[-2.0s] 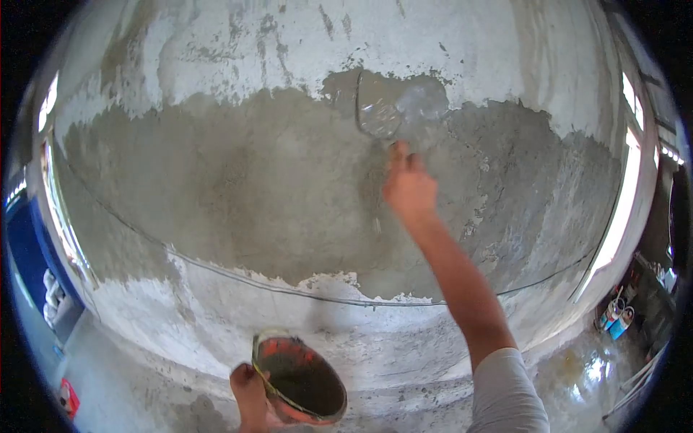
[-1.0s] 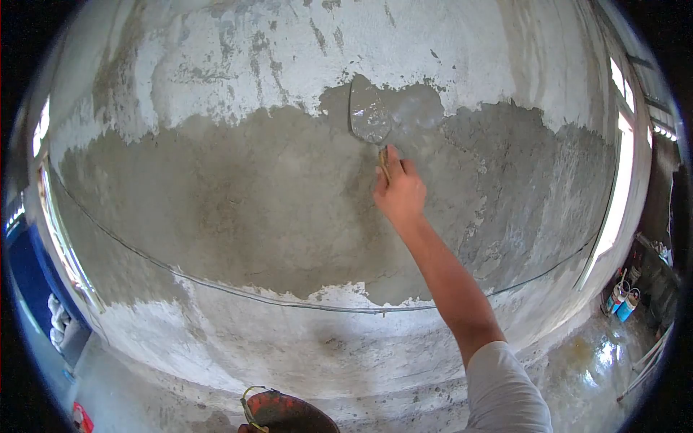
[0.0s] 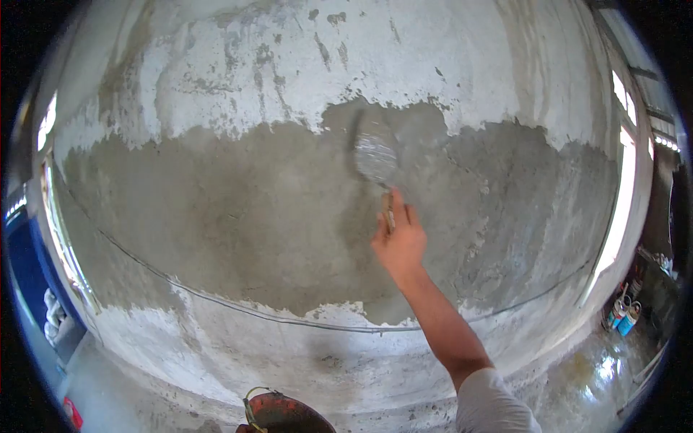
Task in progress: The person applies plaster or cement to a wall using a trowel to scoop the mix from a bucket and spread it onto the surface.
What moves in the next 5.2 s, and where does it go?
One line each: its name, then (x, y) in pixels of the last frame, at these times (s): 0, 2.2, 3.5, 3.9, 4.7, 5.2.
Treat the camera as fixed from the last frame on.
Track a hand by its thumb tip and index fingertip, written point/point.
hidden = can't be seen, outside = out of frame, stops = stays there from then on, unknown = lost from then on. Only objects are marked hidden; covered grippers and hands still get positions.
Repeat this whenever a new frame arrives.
metal trowel with wooden handle: (378, 162) (298, 245) (339, 408) (352, 352) (363, 145) (336, 180)
orange bucket with yellow handle: (290, 419) (275, 418) (322, 396) (301, 362) (302, 373) (296, 404)
left hand: (257, 429)/outside (244, 421)/(245, 423) (296, 380)/(291, 377) (274, 344)/(270, 346) (268, 351)/(266, 352) (265, 392)/(263, 398)
right hand: (377, 223)/(386, 190) (326, 302)/(312, 282) (368, 397)/(364, 412) (396, 357)/(377, 374) (381, 183)/(381, 162) (379, 220)/(372, 194)

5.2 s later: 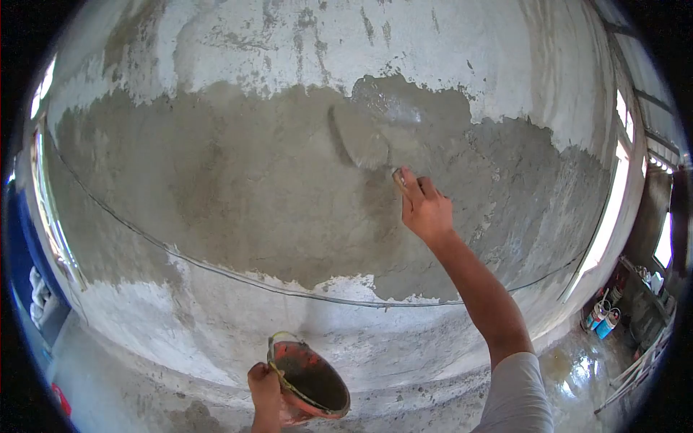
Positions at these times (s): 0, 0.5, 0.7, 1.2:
metal trowel with wooden handle: (371, 149) (338, 164) (373, 137) (345, 158)
orange bucket with yellow handle: (309, 381) (282, 402) stops
left hand: (276, 370)/(274, 376) (250, 401)/(245, 404) (242, 404)/(245, 409) (248, 403)/(246, 406)
right hand: (409, 193)/(407, 166) (376, 210)/(368, 183) (400, 191)/(398, 163) (385, 201)/(378, 174)

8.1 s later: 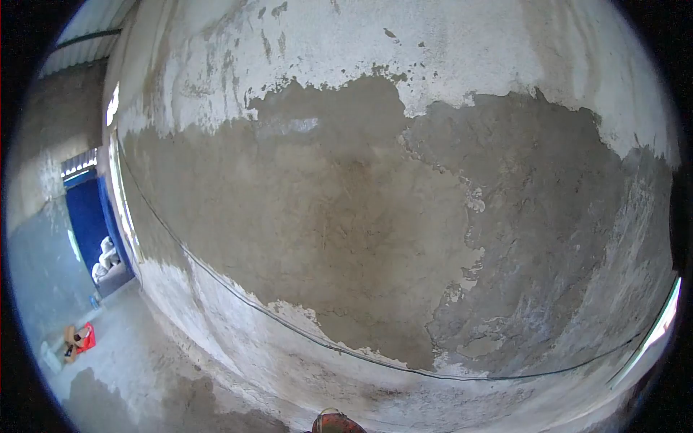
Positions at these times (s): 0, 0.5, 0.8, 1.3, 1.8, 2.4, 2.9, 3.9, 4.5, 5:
metal trowel with wooden handle: hidden hidden hidden (338, 420) (280, 425) (269, 407) (338, 381) (389, 311) (525, 71) (446, 96)
orange bucket with yellow handle: hidden hidden hidden (307, 422) (259, 406) (247, 399) (265, 373) (289, 377) (292, 400) (266, 431)

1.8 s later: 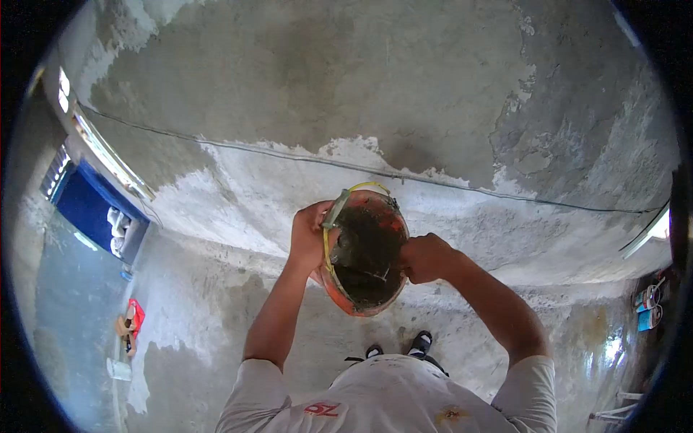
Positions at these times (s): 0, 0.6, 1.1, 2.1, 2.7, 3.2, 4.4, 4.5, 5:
metal trowel with wooden handle: (379, 273) (365, 256) (445, 190) (508, 92) hidden outside outside (496, 7) outside
orange bucket with yellow handle: (364, 253) (345, 253) (372, 203) (405, 195) (400, 229) (370, 285) (378, 287) (380, 290) (371, 289)
left hand: (337, 231)/(341, 205) (310, 233)/(312, 210) (327, 178)/(331, 154) (358, 155)/(360, 147) (356, 209)/(350, 188) (334, 282)/(328, 259) (338, 292)/(324, 277) (343, 293)/(328, 278) (334, 294)/(322, 287)
right hand: (410, 273)/(413, 266) (397, 274)/(392, 287) (487, 223)/(471, 228) (560, 129)/(535, 142) unknown

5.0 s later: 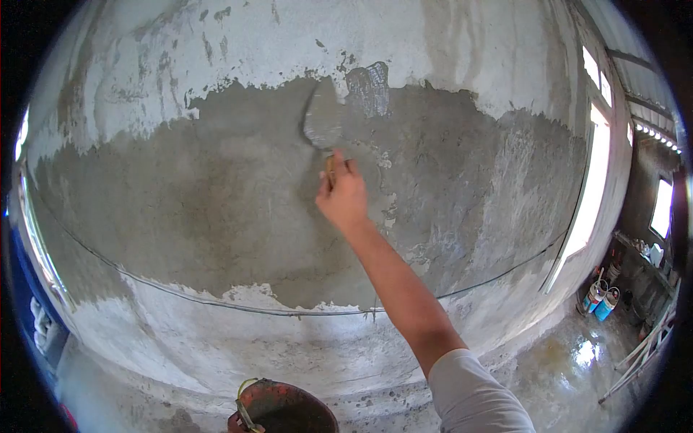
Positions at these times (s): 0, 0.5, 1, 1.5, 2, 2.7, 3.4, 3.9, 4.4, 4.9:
metal trowel with wooden handle: (325, 128) (346, 120) (370, 101) (373, 117) (361, 195) (384, 294) (390, 341) (380, 346) (366, 388) (353, 408)
orange bucket with yellow handle: (288, 410) (277, 411) (293, 421) (297, 421) (291, 420) (299, 418) (304, 427) (307, 427) (303, 425) (330, 400)
left hand: (256, 417)/(244, 413) (247, 420)/(236, 416) (263, 430)/(247, 417) (266, 428)/(250, 415) (263, 429)/(245, 419) (268, 431)/(253, 423) outside/(256, 427) outside outside/(258, 424) (299, 406)/(287, 395)
right hand: (331, 176)/(344, 148) (355, 171)/(359, 143) (375, 150)/(383, 124) (374, 168)/(380, 141) (392, 234)/(388, 209) (406, 319)/(399, 307) (419, 350)/(409, 344) (407, 355)/(396, 349) (386, 408)/(387, 397) (379, 406)/(368, 399)

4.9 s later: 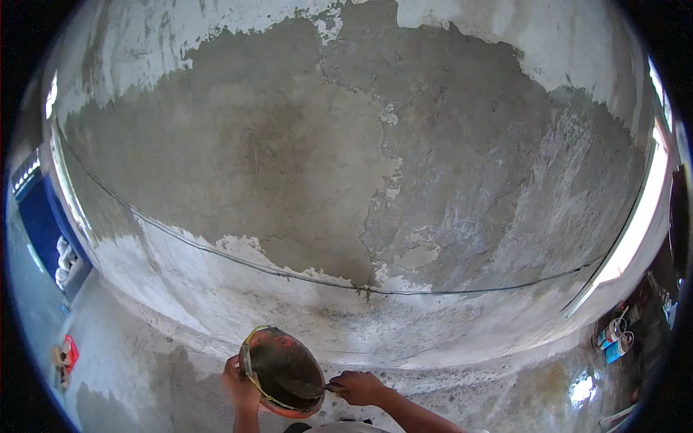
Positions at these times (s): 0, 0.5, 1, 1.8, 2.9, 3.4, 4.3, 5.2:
metal trowel with wooden handle: (310, 388) (320, 364) (296, 373) (325, 307) (342, 20) (340, 101) (408, 27) (418, 4)
orange bucket with yellow handle: (284, 373) (300, 364) (281, 352) (270, 322) (288, 330) (274, 347) (261, 353) (270, 355)
left hand: (251, 370)/(242, 357) (276, 358)/(270, 344) (259, 342)/(258, 321) (242, 307)/(238, 288) (260, 310)/(254, 301) (249, 327)/(243, 320) (234, 336)/(228, 333) (237, 343)/(232, 338)
right hand: (336, 395)/(329, 383) (343, 378)/(344, 372) (300, 377)/(296, 376) (362, 326)/(348, 336) (375, 51)/(385, 35) (383, 154)/(374, 119) (429, 87)/(435, 56) (424, 58)/(443, 33)

